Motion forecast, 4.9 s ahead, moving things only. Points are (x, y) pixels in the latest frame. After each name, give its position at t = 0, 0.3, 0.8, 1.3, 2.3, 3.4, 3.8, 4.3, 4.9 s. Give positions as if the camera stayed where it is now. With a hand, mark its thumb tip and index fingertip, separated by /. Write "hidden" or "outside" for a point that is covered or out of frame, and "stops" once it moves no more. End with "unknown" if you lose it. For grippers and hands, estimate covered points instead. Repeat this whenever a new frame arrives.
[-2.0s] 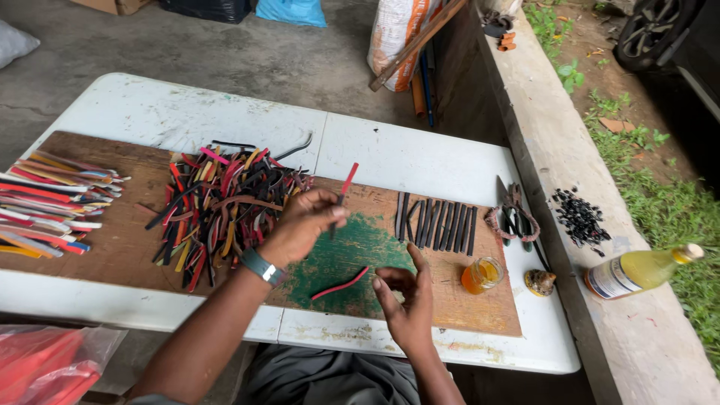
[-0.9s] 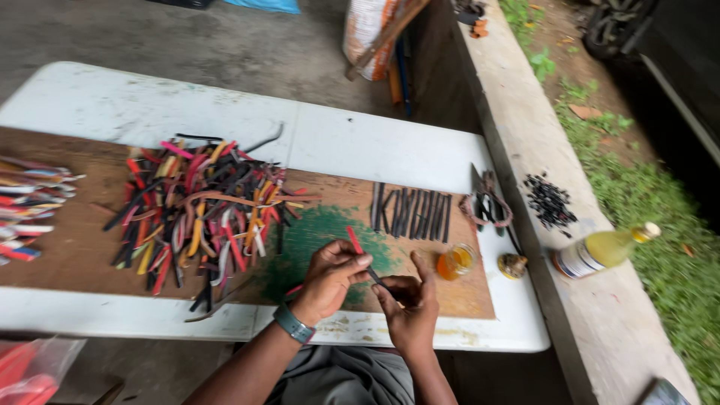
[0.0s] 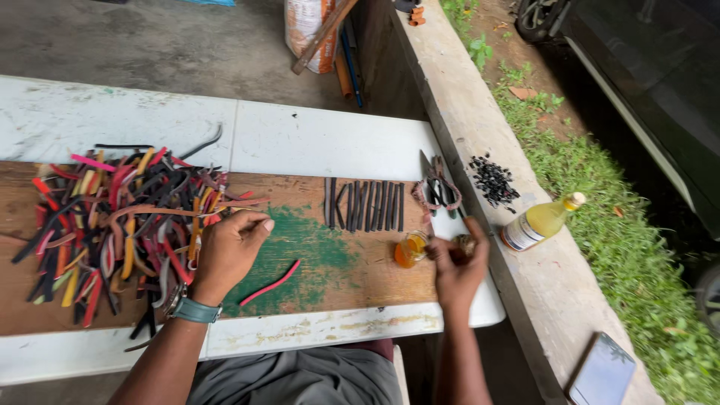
red and black strip: (358, 244) (383, 235) (420, 222) stops
black strip with pale edge: (231, 241) (237, 239) (245, 236) (291, 249) (320, 281) (324, 304) (319, 305) (320, 302) (328, 288)
left hand: (272, 223)/(270, 219) (242, 228)/(232, 219) (246, 244)/(234, 229) (293, 254)/(286, 245) (321, 275)/(318, 264) (320, 296)/(333, 260) (319, 292)/(331, 255) (319, 290)/(329, 253) (321, 297)/(330, 255)
right hand: (434, 243)/(465, 221) (460, 242)/(489, 223) (371, 281)/(384, 250) (337, 293)/(359, 256) (336, 301)/(352, 261) (356, 319)/(345, 277) (342, 329)/(337, 282) (342, 337)/(337, 285) (334, 339)/(335, 290)

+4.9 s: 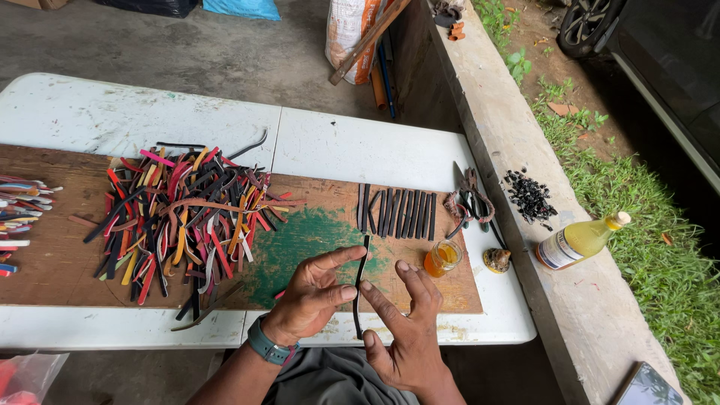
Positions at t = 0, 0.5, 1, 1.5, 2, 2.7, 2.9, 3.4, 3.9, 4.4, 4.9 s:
black strip with pale edge: (359, 286) (376, 261) (392, 262) (396, 265) (393, 253) (387, 274) (372, 268) (341, 246) (358, 202) (352, 202) (352, 202)
left hand: (351, 294)/(363, 254) (355, 284)/(366, 244) (367, 289)/(379, 242) (369, 287)/(380, 237) (369, 285)/(375, 222) (357, 302)/(375, 237) (351, 301)/(367, 237) (335, 240)/(339, 224) (352, 198)/(346, 177) (331, 207)/(334, 198) (226, 194)/(222, 184)
right hand: (363, 335)/(367, 288) (450, 264)/(450, 250) (418, 320)/(408, 260) (384, 327)/(384, 267) (386, 338)/(382, 290) (380, 314)/(379, 268) (373, 365)/(358, 318) (391, 332)/(385, 304) (395, 311)/(396, 283) (402, 309)/(404, 282) (389, 313)/(392, 290)

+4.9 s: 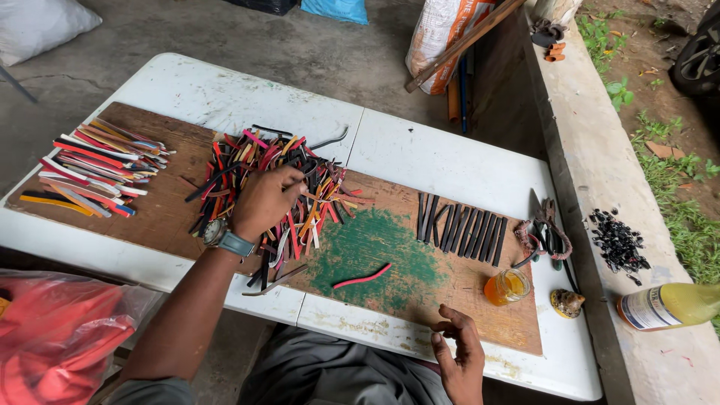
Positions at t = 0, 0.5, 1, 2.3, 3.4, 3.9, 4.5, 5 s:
black rubber strip: hidden hidden hidden (421, 315) (419, 307) (422, 287) (435, 277) (431, 269)
left hand: (304, 185)/(301, 175) (328, 215)/(333, 216) (345, 188)/(347, 177) (418, 304)/(437, 278) (423, 293)/(441, 269) (410, 289)/(425, 263) (424, 291)/(438, 255) (424, 286)/(436, 239)
right hand: (436, 334)/(442, 311) (496, 320)/(516, 298) (490, 304)/(506, 283) (453, 344)/(464, 289) (431, 353)/(436, 311) (505, 297)/(512, 281) (490, 356)/(461, 276) (442, 358)/(434, 285)

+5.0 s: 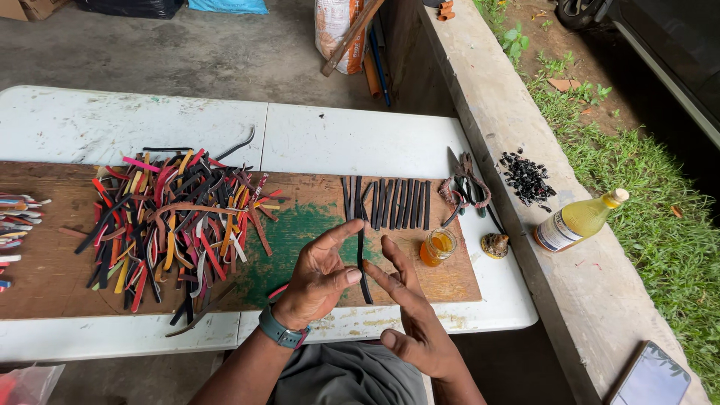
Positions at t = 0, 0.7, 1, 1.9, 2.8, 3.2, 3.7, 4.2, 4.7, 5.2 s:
black rubber strip: (360, 254) (353, 245) (354, 268) (346, 263) (354, 291) (342, 223) (341, 200) stops
left hand: (355, 273)/(359, 224) (351, 278)/(357, 212) (345, 297)/(367, 229) (340, 294)/(358, 225) (341, 321)/(364, 248) (342, 249)/(343, 201) (341, 220)/(341, 179) (327, 215)/(321, 180) (279, 209)/(280, 208) (235, 201)/(244, 199)
right hand: (383, 338)/(366, 269) (370, 328)/(365, 285) (376, 305)/(380, 254) (367, 373)/(358, 326) (394, 280)/(394, 239) (423, 286)/(428, 253) (443, 292)/(448, 263) (446, 295)/(449, 266) (431, 293)/(437, 264) (397, 299)/(403, 268)

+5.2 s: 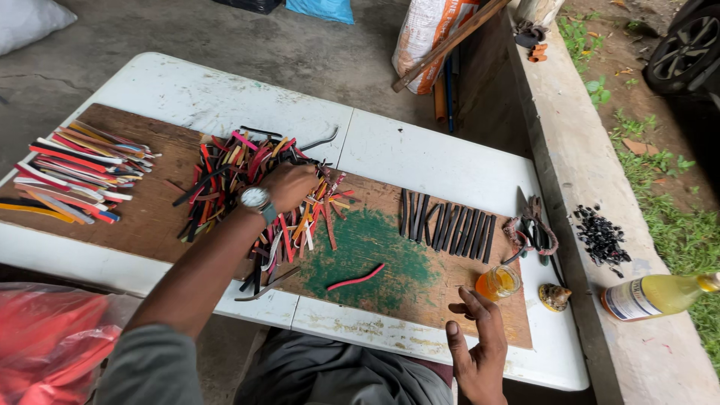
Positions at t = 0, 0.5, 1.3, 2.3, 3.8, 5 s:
red and black strip: (532, 256) (532, 256) (532, 256) (532, 256) (521, 252) (504, 186)
tangled heap of multicolored strips: (257, 197) (264, 200) (244, 185) (241, 190) stops
left hand: (303, 186)/(311, 186) (278, 151)/(282, 148) (275, 210)/(269, 202) (337, 238)/(336, 230) (388, 230)/(387, 221) (298, 266)/(291, 259)
right hand: (450, 321)/(462, 292) (420, 327)/(437, 289) (291, 226)/(309, 179) (414, 319)/(431, 285) (519, 252)/(553, 222) (568, 245)/(589, 212)

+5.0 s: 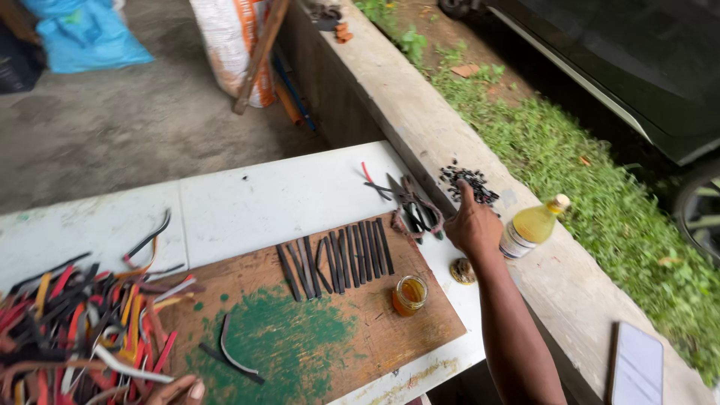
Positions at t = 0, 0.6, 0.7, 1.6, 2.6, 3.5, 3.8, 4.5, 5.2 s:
black strip with pale edge: (226, 351) (226, 351) (219, 346) (273, 322) (300, 360) outside outside outside (297, 400)
left hand: (203, 367)/(193, 361) (211, 359)/(215, 344) (215, 359)/(229, 341) (278, 344)/(279, 330) (305, 372)/(303, 336) outside/(307, 371) outside/(307, 371) outside/(298, 367) outside/(301, 357)
right hand: (458, 220)/(462, 182) (414, 256)/(422, 219) (410, 284)/(425, 261) (406, 323)/(411, 296) (324, 396)/(343, 333) outside/(317, 346) outside/(316, 362) outside (425, 314)/(423, 294)

